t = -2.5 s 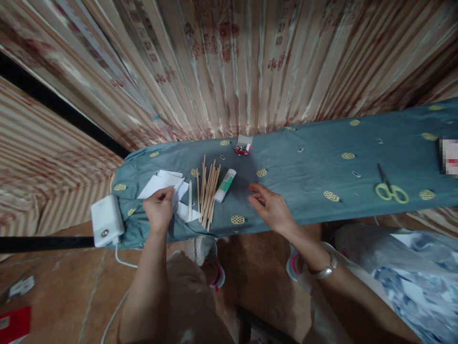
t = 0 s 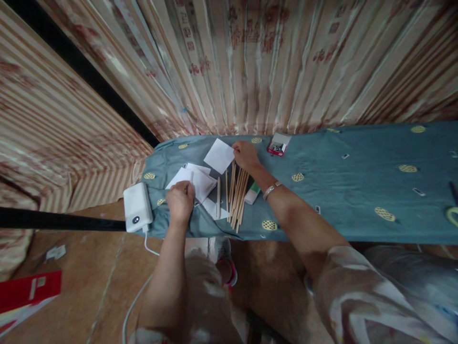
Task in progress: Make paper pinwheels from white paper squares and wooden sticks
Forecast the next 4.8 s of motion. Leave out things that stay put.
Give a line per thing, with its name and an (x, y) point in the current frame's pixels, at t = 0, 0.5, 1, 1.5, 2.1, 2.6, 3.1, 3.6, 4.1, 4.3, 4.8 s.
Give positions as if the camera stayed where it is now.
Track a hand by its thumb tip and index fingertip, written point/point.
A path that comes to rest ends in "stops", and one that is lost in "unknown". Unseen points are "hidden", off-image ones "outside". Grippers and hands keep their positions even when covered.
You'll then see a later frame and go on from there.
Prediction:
white paper square with diagonal creases: (184, 179) (183, 178) (183, 178) (182, 178) (181, 178) (181, 178) (183, 177) (182, 177) (181, 177) (188, 170) (303, 192)
plain white paper square: (220, 156) (216, 154) (214, 153) (218, 157) (221, 156) (211, 162) (206, 162) stops
left hand: (190, 185)/(192, 186) (189, 186)/(191, 185) (188, 186)/(190, 185) (202, 186)/(192, 177) (199, 191)/(195, 173) (195, 189)/(189, 172) (201, 190)/(194, 181) (194, 187)/(193, 183) (186, 183)/(188, 183) (183, 178)/(186, 177) (286, 204)/(289, 201)
right hand: (237, 151)/(231, 150) (232, 150)/(226, 148) (229, 146)/(222, 145) (231, 147)/(223, 147) (234, 146)/(227, 146) (223, 153)/(216, 153) (220, 150)/(216, 147) (279, 208)/(273, 204) (286, 221)/(280, 218) (290, 218)/(285, 215) (327, 207)/(320, 199)

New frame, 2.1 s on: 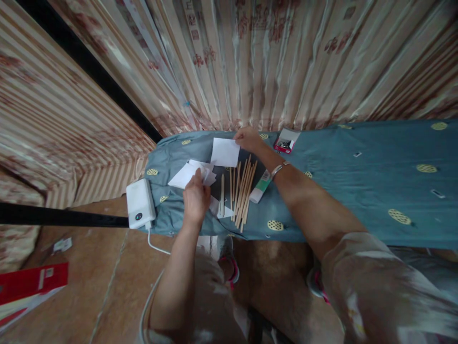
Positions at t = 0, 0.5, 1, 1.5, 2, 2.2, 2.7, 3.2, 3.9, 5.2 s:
white paper square with diagonal creases: (185, 175) (185, 175) (186, 174) (186, 174) (185, 174) (191, 167) (315, 192) (335, 203) (331, 199) (334, 201)
plain white paper square: (225, 152) (215, 158) (210, 158) stops
left hand: (203, 188)/(199, 170) (199, 186)/(192, 168) (204, 187)/(197, 177) (197, 184)/(196, 180) (189, 180)/(191, 180) (187, 175)/(190, 174) (296, 204)/(298, 201) (323, 221)/(322, 221) (316, 224)/(320, 220) (312, 221)/(314, 211)
right hand: (239, 142)/(232, 142) (228, 149)/(220, 149) (225, 146)/(221, 143) (288, 208)/(281, 204) (294, 221)/(287, 218) (299, 219)/(293, 215) (339, 208)/(331, 199) (340, 225)/(327, 216) (325, 216)/(327, 210) (358, 220)/(347, 201)

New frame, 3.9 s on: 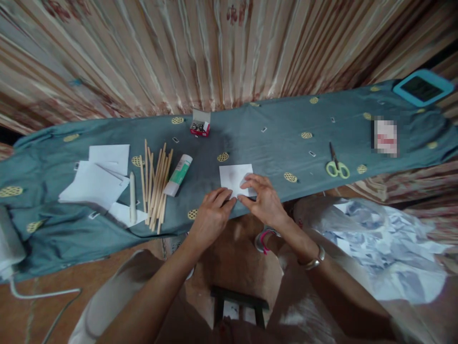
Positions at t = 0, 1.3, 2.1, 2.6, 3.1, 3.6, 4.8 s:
white paper square with diagonal creases: (237, 180) (237, 181) (232, 177) (237, 189) (236, 187) (235, 188) (232, 185)
left hand: (231, 206)/(235, 200) (226, 204)/(227, 194) (230, 196)/(233, 191) (233, 207)/(238, 204) (228, 201)/(232, 188) (226, 197)/(227, 183) (241, 217)/(242, 194)
right hand: (240, 196)/(241, 189) (262, 192)/(253, 178) (257, 196)/(243, 185) (248, 199)/(244, 200) (245, 189)/(242, 191) (242, 183)/(240, 185) (240, 181)/(241, 183)

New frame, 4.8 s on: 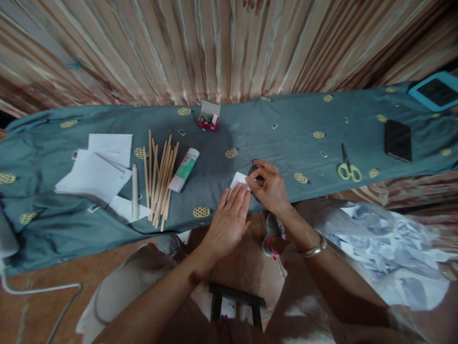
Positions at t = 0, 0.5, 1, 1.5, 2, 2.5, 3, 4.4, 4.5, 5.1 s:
white paper square with diagonal creases: (240, 183) (239, 182) (243, 184) (244, 186) (244, 186) (243, 186) (248, 194) (242, 191) (241, 191) (238, 188)
left hand: (247, 216)/(250, 193) (246, 217)/(249, 194) (244, 217)/(247, 195) (235, 225)/(239, 202) (220, 229)/(227, 210) (224, 216)/(231, 196) (240, 196)/(254, 179) (232, 204)/(233, 204) (231, 203)/(232, 202) (246, 219)/(254, 198)
right hand: (248, 179)/(249, 181) (248, 179)/(248, 180) (248, 186)/(253, 169) (262, 183)/(266, 167) (275, 175)/(266, 167) (257, 185)/(258, 186) (248, 196)/(247, 199) (257, 194)/(253, 195) (257, 193)/(252, 191) (252, 191)/(250, 188)

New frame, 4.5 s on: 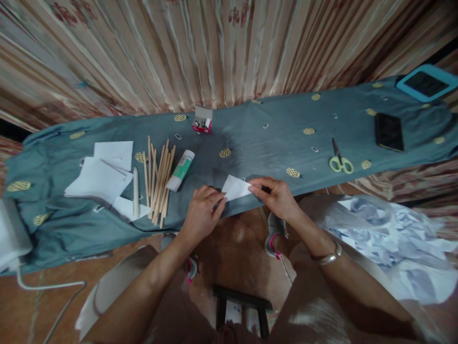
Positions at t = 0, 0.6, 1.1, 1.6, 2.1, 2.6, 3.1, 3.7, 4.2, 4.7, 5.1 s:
white paper square with diagonal creases: (235, 187) (232, 185) (233, 184) (233, 184) (235, 185) (235, 184) (234, 188) (234, 188) (228, 180) (238, 184) (232, 174)
left hand: (225, 199)/(227, 199) (241, 214)/(247, 194) (240, 215)/(242, 192) (240, 216)/(242, 192) (241, 216)/(241, 192) (240, 217)/(241, 193) (221, 221)/(223, 200) (214, 226)/(217, 205) (206, 195)/(207, 184) (240, 191)/(231, 202) (231, 179)/(225, 185)
right hand: (250, 189)/(246, 187) (245, 187)/(244, 185) (245, 186)/(243, 183) (244, 185)/(243, 181) (245, 187)/(243, 179) (244, 187)/(245, 176) (256, 186)/(255, 177) (262, 182)/(254, 176) (246, 189)/(245, 189) (268, 177)/(263, 170) (331, 161)/(334, 157)

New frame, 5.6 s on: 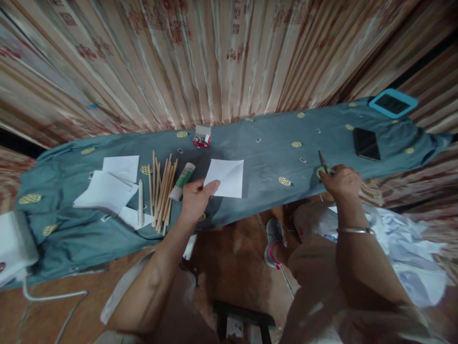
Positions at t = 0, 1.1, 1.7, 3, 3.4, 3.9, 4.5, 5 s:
white paper square with diagonal creases: (224, 178) (199, 162) (210, 167) (212, 168) (215, 170) (217, 171) stops
green-handled scissors: (326, 167) (237, 191) (234, 201) stops
left hand: (221, 181)/(216, 189) (194, 167)/(193, 169) (206, 171)/(204, 173) (208, 174)/(205, 175) (211, 175)/(208, 176) (211, 176)/(210, 177) (213, 178)/(211, 179) (214, 178)/(213, 179)
right hand: (322, 174)/(332, 173) (245, 200)/(237, 197) (237, 212)/(229, 203) stops

